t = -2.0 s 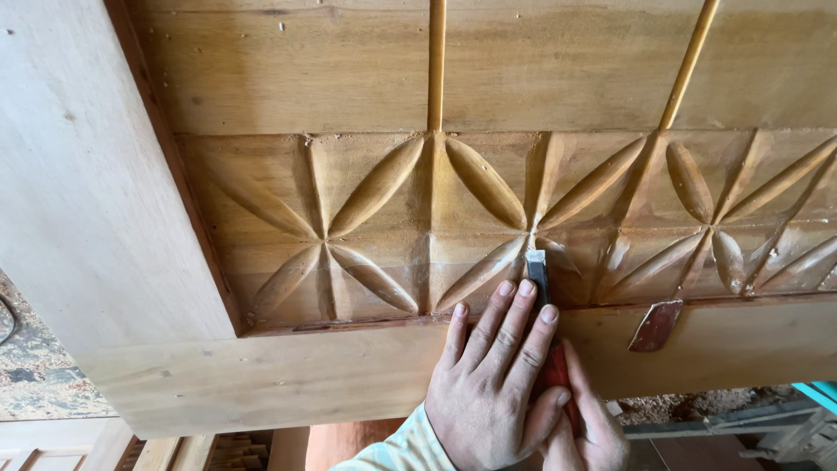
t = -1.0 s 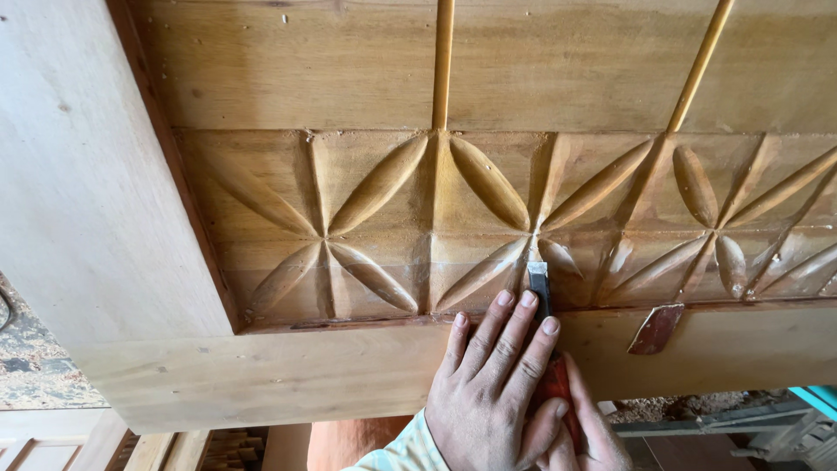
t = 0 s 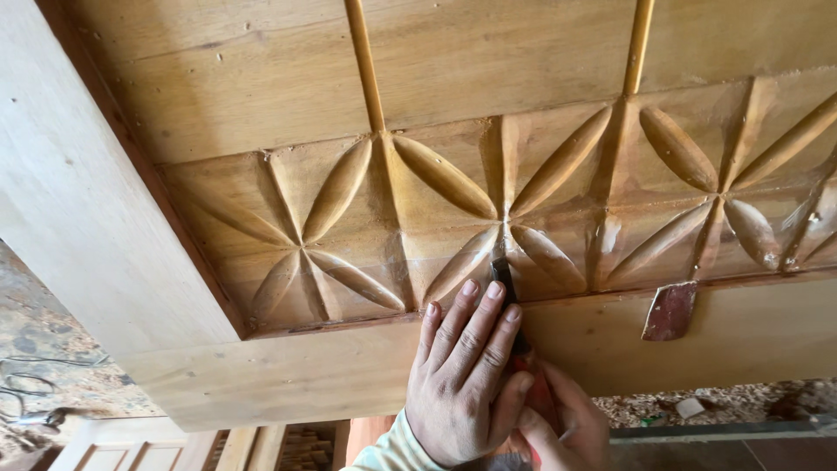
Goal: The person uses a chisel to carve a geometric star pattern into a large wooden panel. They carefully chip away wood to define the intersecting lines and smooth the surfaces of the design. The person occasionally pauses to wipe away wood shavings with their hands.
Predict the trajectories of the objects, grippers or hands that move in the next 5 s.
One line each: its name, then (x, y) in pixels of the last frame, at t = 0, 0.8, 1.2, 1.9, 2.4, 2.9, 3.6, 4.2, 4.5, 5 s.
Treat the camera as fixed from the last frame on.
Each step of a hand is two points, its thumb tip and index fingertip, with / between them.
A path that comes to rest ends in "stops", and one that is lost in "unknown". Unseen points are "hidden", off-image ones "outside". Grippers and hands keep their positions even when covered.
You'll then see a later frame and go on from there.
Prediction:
left hand: (521, 375)/(509, 308) (523, 373)/(509, 304) (524, 374)/(510, 305) (519, 363)/(508, 297) (519, 367)/(509, 297) (518, 369)/(506, 299) (512, 366)/(500, 297) (507, 375)/(498, 303) (504, 377)/(499, 306) (504, 370)/(498, 298)
right hand: (521, 410)/(526, 358) (531, 408)/(537, 353) (535, 412)/(538, 358) (532, 403)/(538, 351) (528, 405)/(537, 350) (530, 405)/(540, 352) (528, 402)/(543, 348) (523, 409)/(538, 355) stops

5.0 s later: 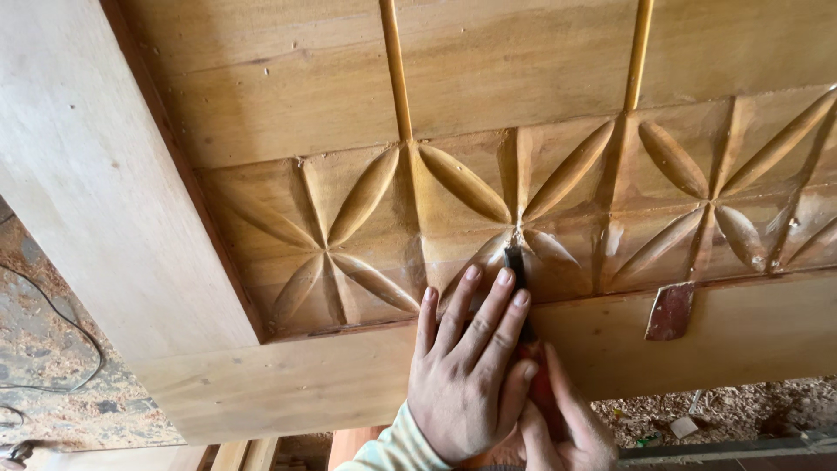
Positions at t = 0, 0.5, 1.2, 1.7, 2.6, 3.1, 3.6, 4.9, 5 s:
red-handled chisel: (528, 348) (530, 356) (533, 350) (532, 352) (532, 346) (534, 342) (534, 344) (596, 368) (605, 368)
left hand: (525, 362)/(518, 293) (530, 369)/(520, 298) (530, 366)/(520, 298) (533, 364)/(522, 300) (535, 361)/(523, 294) (533, 357)/(520, 291) (531, 358)/(519, 295) (469, 269)/(463, 164) (466, 265)/(455, 163)
right hand: (531, 405)/(548, 354) (543, 414)/(550, 356) (538, 398)/(550, 348) (540, 400)/(550, 350) (540, 395)/(550, 345) (545, 393)/(558, 345) (540, 394)/(556, 345) (586, 416)/(603, 364) (599, 417)/(626, 370)

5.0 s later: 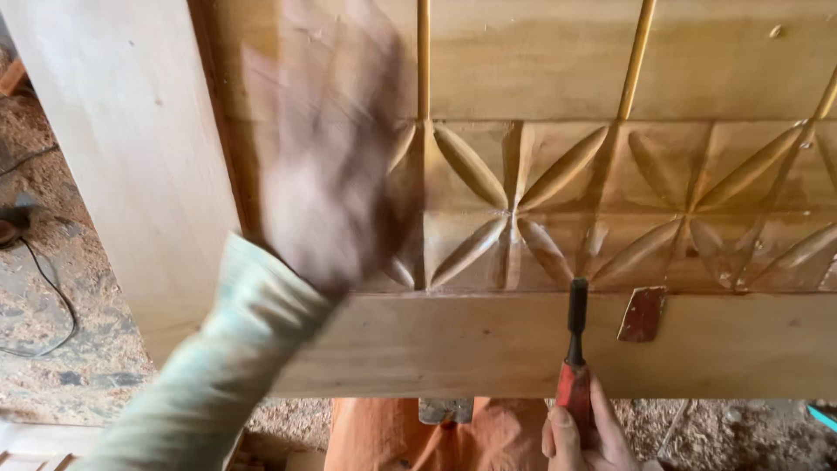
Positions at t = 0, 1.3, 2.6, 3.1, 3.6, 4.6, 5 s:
red-handled chisel: (574, 370) (510, 344) (591, 343) (584, 329) (590, 323) (597, 329) (592, 332)
left hand: (457, 238)/(459, 142) (519, 358)/(492, 276) (504, 326)/(513, 251) (533, 352)/(506, 279) (567, 349)/(538, 282) (587, 372)/(549, 290) (587, 373)/(547, 290)
right hand: (564, 416)/(593, 374) (514, 386)/(532, 338) (590, 382)/(611, 337) (592, 369)/(600, 316) (600, 355)/(603, 309) (617, 369)/(611, 324) (609, 369)/(600, 330)

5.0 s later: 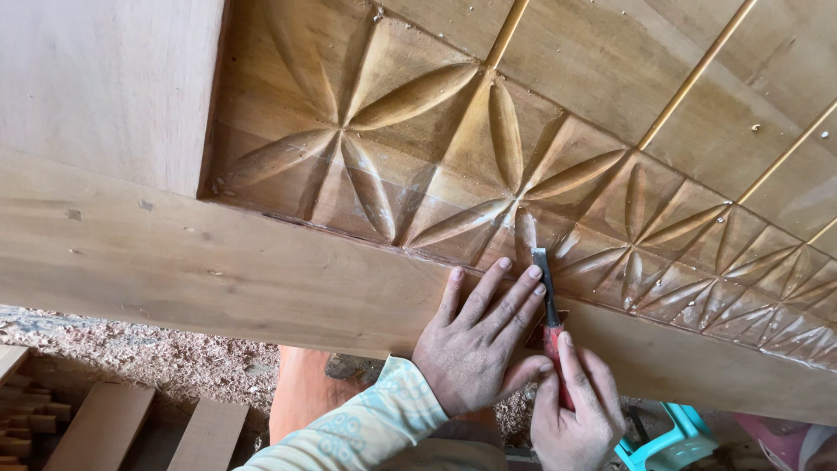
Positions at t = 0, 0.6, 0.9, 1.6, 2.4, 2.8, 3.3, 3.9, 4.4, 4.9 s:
red-handled chisel: (553, 331) (557, 332) (546, 344) (559, 336) (430, 319) (404, 316) (399, 307) (494, 295) (587, 200) (438, 112)
left hand: (549, 366)/(535, 285) (557, 372)/(547, 288) (564, 379)/(555, 297) (572, 366)/(566, 285) (418, 333)/(399, 259) (414, 325)/(401, 248) (412, 317)/(401, 242) (338, 181)/(312, 79) (123, 38)/outside unknown
right hand: (554, 365)/(567, 331) (557, 373)/(574, 338) (539, 389)/(563, 350) (546, 373)/(580, 340) (440, 349)/(436, 300) (413, 348)/(411, 299) (404, 335)/(402, 287) (490, 341)/(520, 293) (645, 225)/(659, 194) (457, 125)/(426, 121)

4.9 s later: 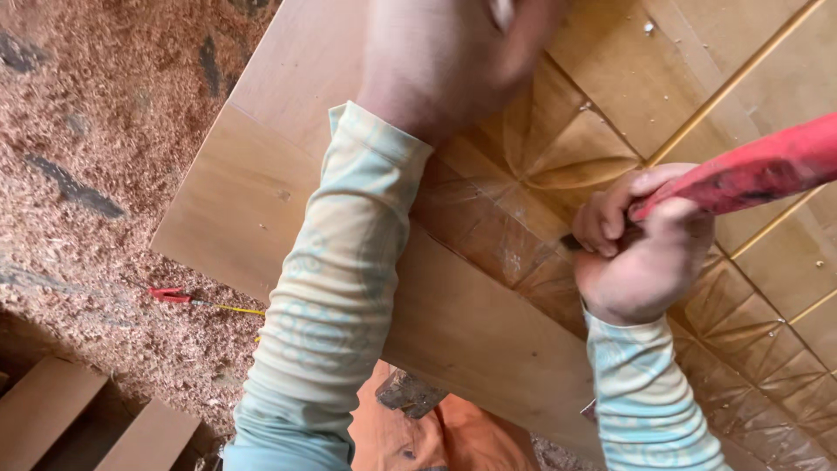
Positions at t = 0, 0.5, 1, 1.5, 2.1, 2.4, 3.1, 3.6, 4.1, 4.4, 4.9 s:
red-handled chisel: (693, 192) (663, 241) (616, 248) (612, 245) (626, 254) (626, 254) (689, 284) (829, 310) (780, 395) (645, 421) (589, 406)
right hand: (736, 208)/(655, 194) (753, 259)/(634, 250) (650, 260)/(597, 236) (658, 258)/(601, 240) (721, 279)/(614, 253) (720, 281)/(616, 253) (794, 302)/(684, 270) (811, 313)/(796, 310) (787, 448)/(786, 424) (657, 457)/(676, 435) (618, 428)/(590, 394)

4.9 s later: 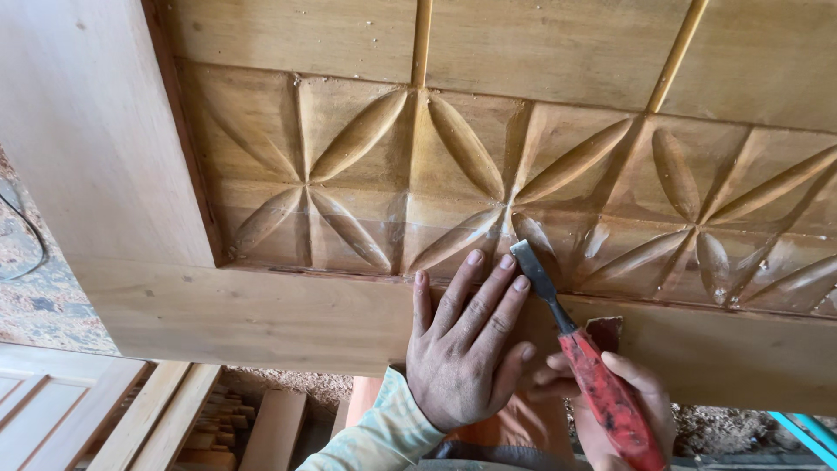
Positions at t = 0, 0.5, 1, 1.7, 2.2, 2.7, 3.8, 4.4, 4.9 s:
red-handled chisel: (581, 351) (582, 346) (572, 344) (567, 340) (560, 350) (547, 355) (532, 348) (518, 349) (518, 349)
left hand: (526, 346)/(517, 277) (532, 343)/(519, 275) (534, 338)/(516, 272) (533, 337)/(511, 268) (516, 342)/(506, 269) (514, 348)/(499, 270) (516, 349)/(496, 270) (502, 341)/(491, 266) (501, 340)/(493, 265)
right hand: (616, 369)/(587, 334) (612, 431)/(614, 355) (599, 425)/(605, 355) (593, 421)/(600, 348) (564, 434)/(591, 368) (549, 443)/(577, 371) (522, 433)/(555, 370) (504, 424)/(546, 364) (495, 414)/(527, 357)

